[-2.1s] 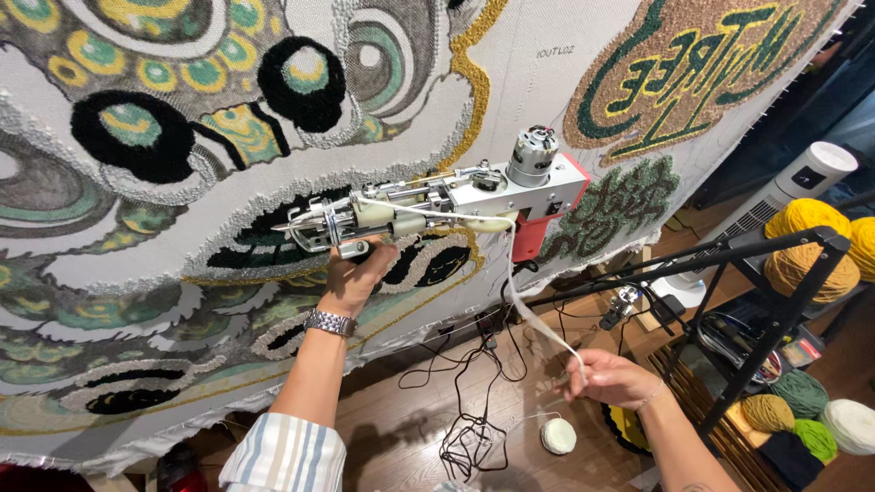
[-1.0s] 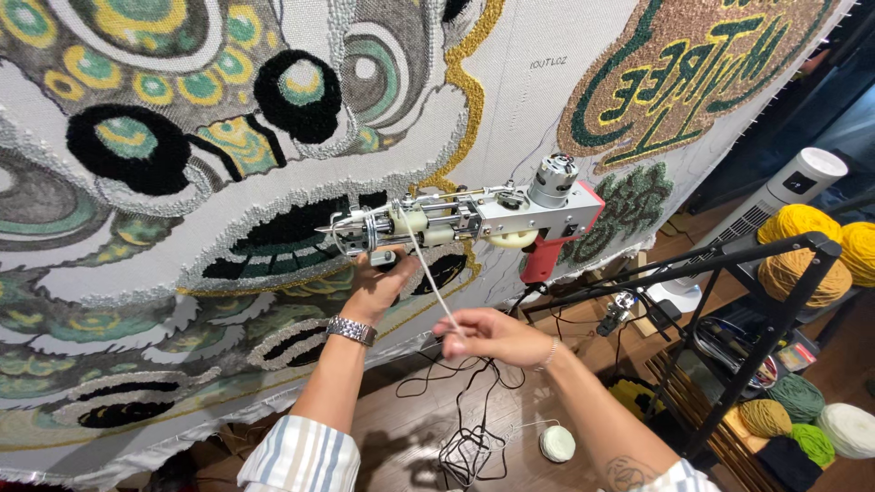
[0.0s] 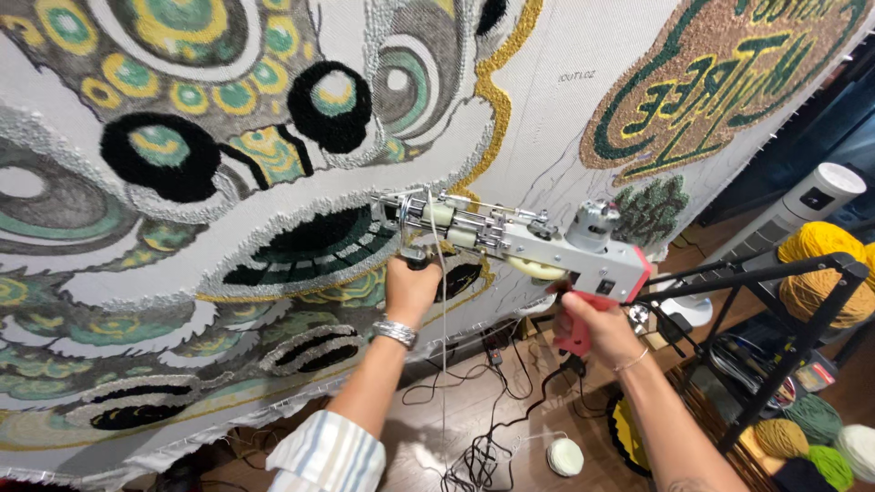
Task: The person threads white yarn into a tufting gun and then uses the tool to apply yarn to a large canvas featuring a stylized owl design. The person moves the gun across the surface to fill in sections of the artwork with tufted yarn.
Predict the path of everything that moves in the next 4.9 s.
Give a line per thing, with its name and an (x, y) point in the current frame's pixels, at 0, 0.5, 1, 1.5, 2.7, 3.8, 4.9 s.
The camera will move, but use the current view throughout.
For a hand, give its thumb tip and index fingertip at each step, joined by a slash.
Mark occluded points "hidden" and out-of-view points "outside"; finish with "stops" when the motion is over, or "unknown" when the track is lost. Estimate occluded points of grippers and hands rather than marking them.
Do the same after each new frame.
silver and pink tufting gun: (526, 246) (553, 234) (557, 237) (566, 244) (549, 249) (462, 299) (404, 288)
white yarn strand: (443, 307) (450, 293) (461, 294) (457, 316) (450, 311) (369, 388) (302, 392)
left hand: (435, 268)/(432, 270) (450, 289)/(441, 290) (448, 258)/(437, 274) (464, 282)/(444, 289) (444, 266)/(437, 281) (366, 345)/(380, 339) (299, 333)/(311, 315)
right hand: (567, 299)/(556, 294) (596, 290)/(584, 285) (585, 301)/(577, 301) (597, 301)/(581, 299) (584, 311)/(579, 303) (548, 345)/(505, 341) (488, 362)/(453, 353)

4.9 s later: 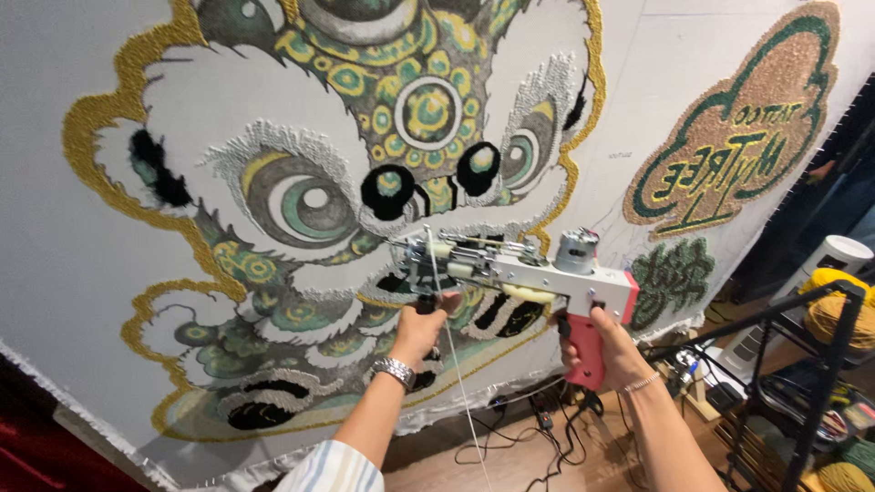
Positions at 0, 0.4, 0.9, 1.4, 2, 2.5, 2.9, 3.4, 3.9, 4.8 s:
silver and pink tufting gun: (526, 273) (523, 274) (502, 279) (477, 276) (481, 277) (471, 282) (468, 281) (462, 275) (425, 265) (477, 290)
white yarn strand: (451, 348) (452, 353) (429, 348) (406, 331) (407, 330) (397, 332) (396, 333) (396, 326) (379, 310) (405, 333)
left hand: (447, 309)/(452, 300) (451, 311)/(457, 303) (427, 302)/(435, 299) (408, 297)/(419, 293) (412, 299)/(423, 292) (409, 290)/(404, 297) (408, 287)/(403, 296) (408, 284)/(409, 290) (386, 263)/(382, 270) (407, 296)/(418, 289)
right hand: (594, 311)/(561, 321) (593, 316)/(563, 321) (548, 318)/(531, 325) (514, 316)/(500, 323) (516, 313)/(504, 322) (504, 325)/(500, 328) (500, 322)/(499, 324) (486, 313)/(482, 321) (420, 306)/(432, 311) (504, 338)/(506, 339)

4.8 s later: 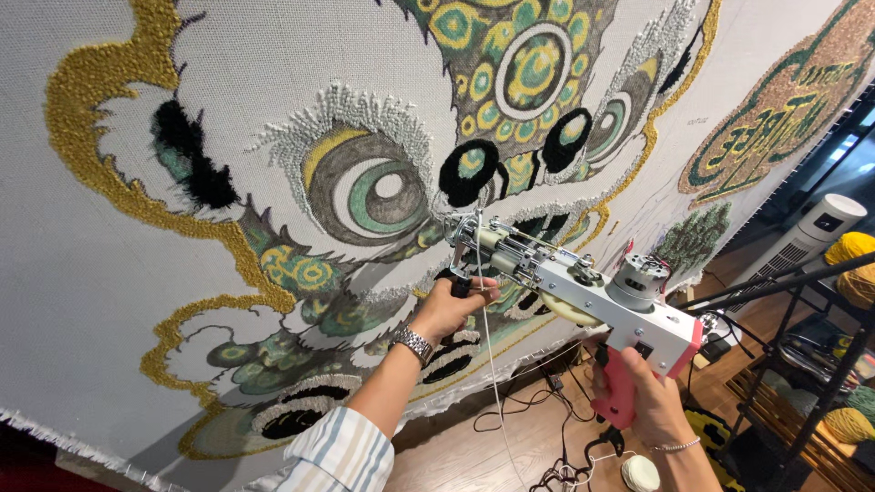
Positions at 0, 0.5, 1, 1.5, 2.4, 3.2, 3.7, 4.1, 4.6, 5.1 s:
silver and pink tufting gun: (574, 291) (559, 285) (561, 286) (556, 283) (527, 273) (494, 268) stops
white yarn strand: (488, 342) (478, 340) (481, 339) (482, 335) (470, 326) (453, 312) stops
left hand: (483, 298)/(493, 287) (480, 290)/(481, 284) (484, 290)/(480, 285) (482, 289)/(479, 282) (454, 271)/(454, 272) (420, 247)/(401, 258) (421, 245)/(401, 255) (420, 244)/(401, 255) (423, 243)/(406, 258) (427, 240)/(411, 256)
right hand: (627, 352)/(608, 344) (608, 344)/(582, 338) (608, 344)/(584, 339) (606, 342)/(589, 333) (557, 332)/(548, 333) (499, 332)/(507, 351) (497, 326)/(503, 341) stops

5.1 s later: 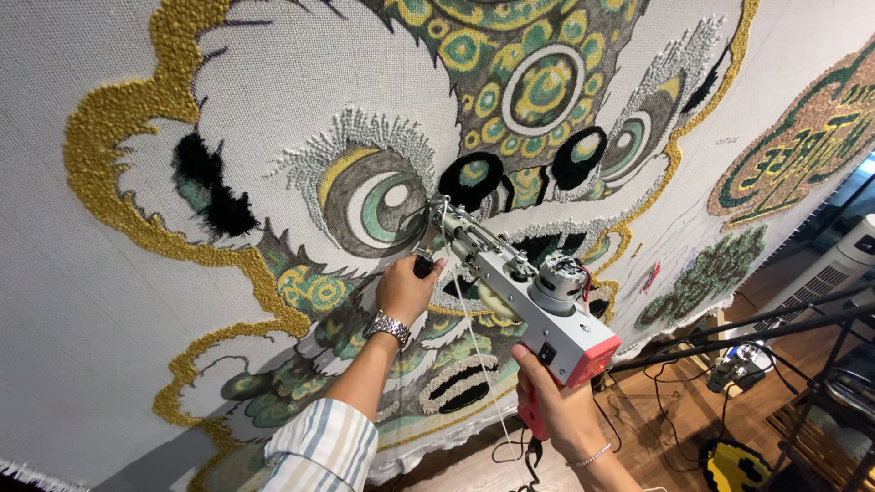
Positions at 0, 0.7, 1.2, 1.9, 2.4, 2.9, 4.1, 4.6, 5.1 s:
silver and pink tufting gun: (514, 291) (522, 290) (530, 283) (530, 280) (532, 280) (534, 278) (674, 311) (681, 306) (689, 307)
white yarn strand: (473, 335) (474, 324) (462, 289) (471, 313) (469, 324) (478, 395) outside stops
left hand: (446, 262)/(430, 278) (448, 259)/(431, 281) (447, 257)/(433, 278) (450, 257)/(435, 275) (452, 256)/(441, 272) (454, 255)/(441, 277) (501, 285)/(487, 268) (451, 242)/(445, 213) (475, 260)/(464, 245)
right hand: (519, 352)/(525, 368) (525, 347)/(527, 357) (535, 340)/(523, 354) (538, 340)/(522, 352) (540, 340)/(524, 353) (543, 335)/(526, 350) (725, 385)/(681, 379) (737, 382)/(678, 366) (743, 370)/(681, 356)

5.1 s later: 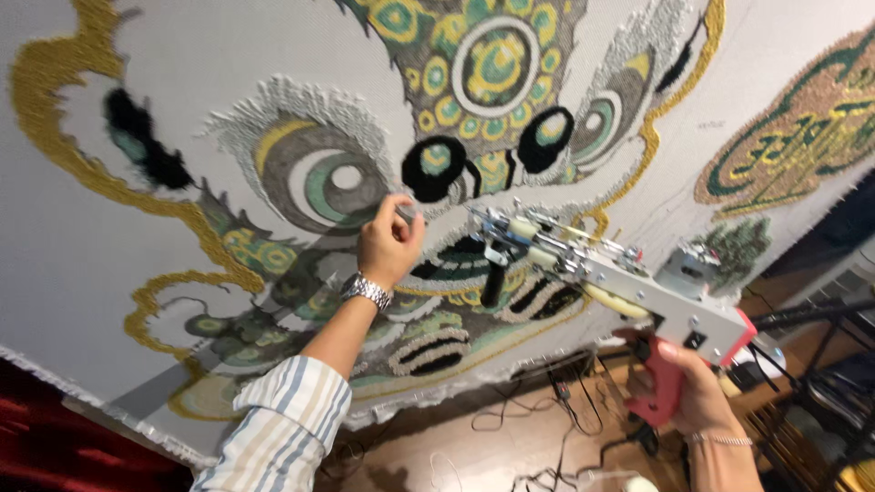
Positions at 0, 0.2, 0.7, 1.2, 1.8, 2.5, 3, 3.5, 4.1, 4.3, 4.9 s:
silver and pink tufting gun: (629, 284) (629, 269) (561, 304) (448, 328) (268, 322) (313, 431) (451, 447) (457, 447) (459, 440) (486, 448) (548, 468)
white yarn strand: (444, 467) (444, 467) (444, 467) (444, 467) (444, 467) (444, 467) (444, 467) (444, 467) (569, 471) (601, 464) (715, 465)
black power cord: (574, 476) (574, 476) (574, 476) outside (546, 457) outside stops
left hand: (425, 223)/(415, 209) (488, 296)/(480, 264) (486, 298)/(483, 311) (385, 343)/(386, 354) (246, 353)/(247, 377) (382, 345)/(382, 376) (514, 399)/(505, 419) (504, 440)/(494, 449) (503, 448)/(494, 456) (537, 447)/(543, 457) (618, 476)/outside
right hand: (666, 347)/(619, 333) (675, 339)/(622, 324) (633, 436)/(596, 389) (547, 465)/(540, 450) (608, 478)/(606, 470) (626, 482)/(613, 457) (624, 482)/(621, 474) outside outside outside outside

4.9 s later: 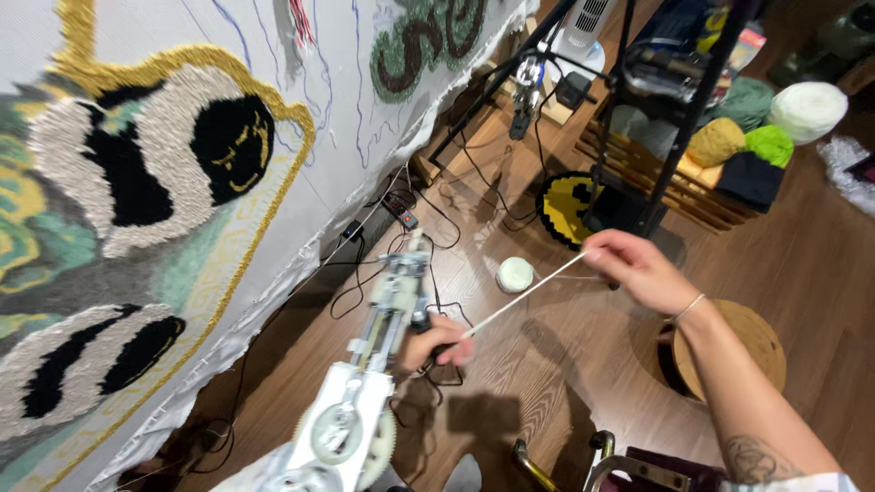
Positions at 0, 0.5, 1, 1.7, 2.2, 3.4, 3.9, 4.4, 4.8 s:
silver and pink tufting gun: (355, 396) outside (69, 323) (421, 88) outside (611, 100) (645, 159) (628, 171) (601, 152)
white yarn strand: (526, 291) (542, 307) (398, 239) (700, 16) outside (608, 170) stops
left hand: (451, 336)/(462, 353) (213, 322)/(229, 338) (275, 170)/(289, 199) (478, 19)/(494, 36) outside (573, 21)/(564, 19) (595, 89)/(582, 85) (595, 113)/(571, 67) (573, 124)/(565, 105)
right hand: (595, 260)/(590, 261) (851, 315)/(846, 318) (611, 181)/(602, 166) outside outside (711, 26)/(675, 73) (652, 177)/(645, 158) (616, 197)/(645, 182) (579, 175)/(605, 163)

